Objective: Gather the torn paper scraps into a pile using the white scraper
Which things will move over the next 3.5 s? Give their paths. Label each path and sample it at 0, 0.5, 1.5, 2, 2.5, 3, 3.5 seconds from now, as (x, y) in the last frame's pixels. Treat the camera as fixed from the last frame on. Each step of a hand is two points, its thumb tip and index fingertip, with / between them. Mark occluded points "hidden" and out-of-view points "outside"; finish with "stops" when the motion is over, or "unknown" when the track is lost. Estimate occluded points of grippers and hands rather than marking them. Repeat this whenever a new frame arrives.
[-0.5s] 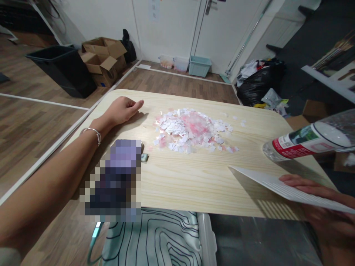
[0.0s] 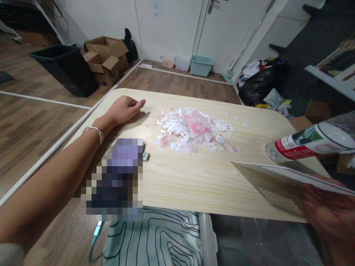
white slotted plastic scraper: (297, 179) (293, 174) hidden hidden (289, 191) (288, 191) (285, 191)
right hand: (281, 181)/(301, 180) (282, 181)/(310, 182) unknown

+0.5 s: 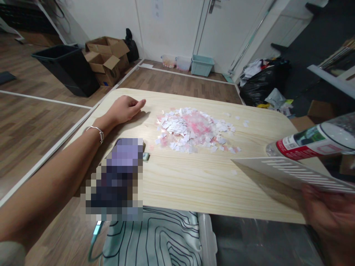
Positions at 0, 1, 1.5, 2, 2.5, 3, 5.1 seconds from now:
white slotted plastic scraper: (294, 174) hidden hidden (290, 192) (289, 192) (286, 192) (247, 166)

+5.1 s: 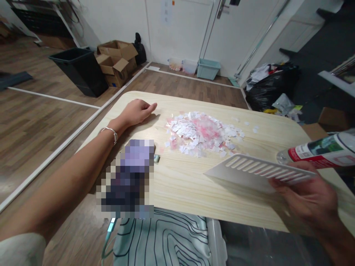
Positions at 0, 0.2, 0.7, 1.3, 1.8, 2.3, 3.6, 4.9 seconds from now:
white slotted plastic scraper: (258, 173) (248, 168) (258, 170) (271, 172) (265, 177) (257, 189) (246, 202) (245, 203)
right hand: (257, 177)/(275, 172) (250, 173)/(269, 163) unknown

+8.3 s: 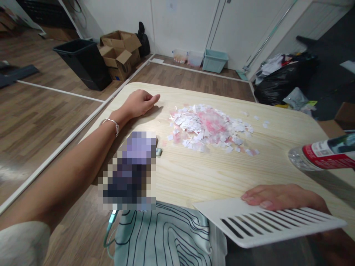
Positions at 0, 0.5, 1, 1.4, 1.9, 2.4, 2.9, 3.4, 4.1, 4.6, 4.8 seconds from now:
white slotted plastic scraper: hidden hidden hidden (248, 196) (243, 181) (239, 189) (238, 196) (239, 197) (240, 200) (239, 206) (238, 204)

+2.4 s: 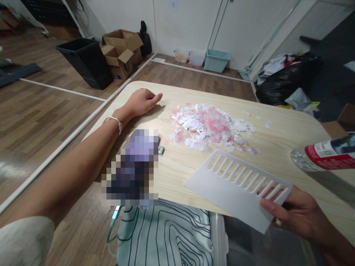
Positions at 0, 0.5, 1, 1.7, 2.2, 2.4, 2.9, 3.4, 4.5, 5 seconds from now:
white slotted plastic scraper: (241, 188) (240, 195) (241, 197) (242, 200) (241, 205) (240, 203) (241, 178) (245, 178) (282, 184) (286, 199)
right hand: (258, 195)/(256, 206) (257, 204)/(252, 212) (259, 202)/(253, 211) (259, 204)/(254, 212) (258, 207)/(259, 214) (258, 206)/(251, 211) (260, 186)/(252, 195) (256, 186)/(258, 185) (277, 175)/(289, 180) (280, 189)/(301, 193)

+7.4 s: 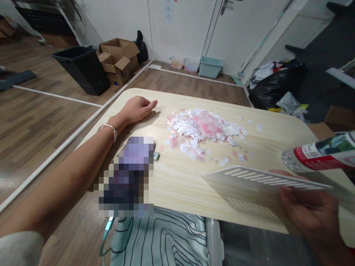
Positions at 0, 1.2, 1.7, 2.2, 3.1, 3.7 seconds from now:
white slotted plastic scraper: (266, 183) (242, 187) (257, 186) (251, 194) (261, 200) (253, 201)
right hand: (262, 182)/(262, 179) (259, 190)/(257, 195) (271, 178)/(276, 180) (264, 186)/(265, 189) (264, 190)/(273, 195) (257, 195)/(265, 201)

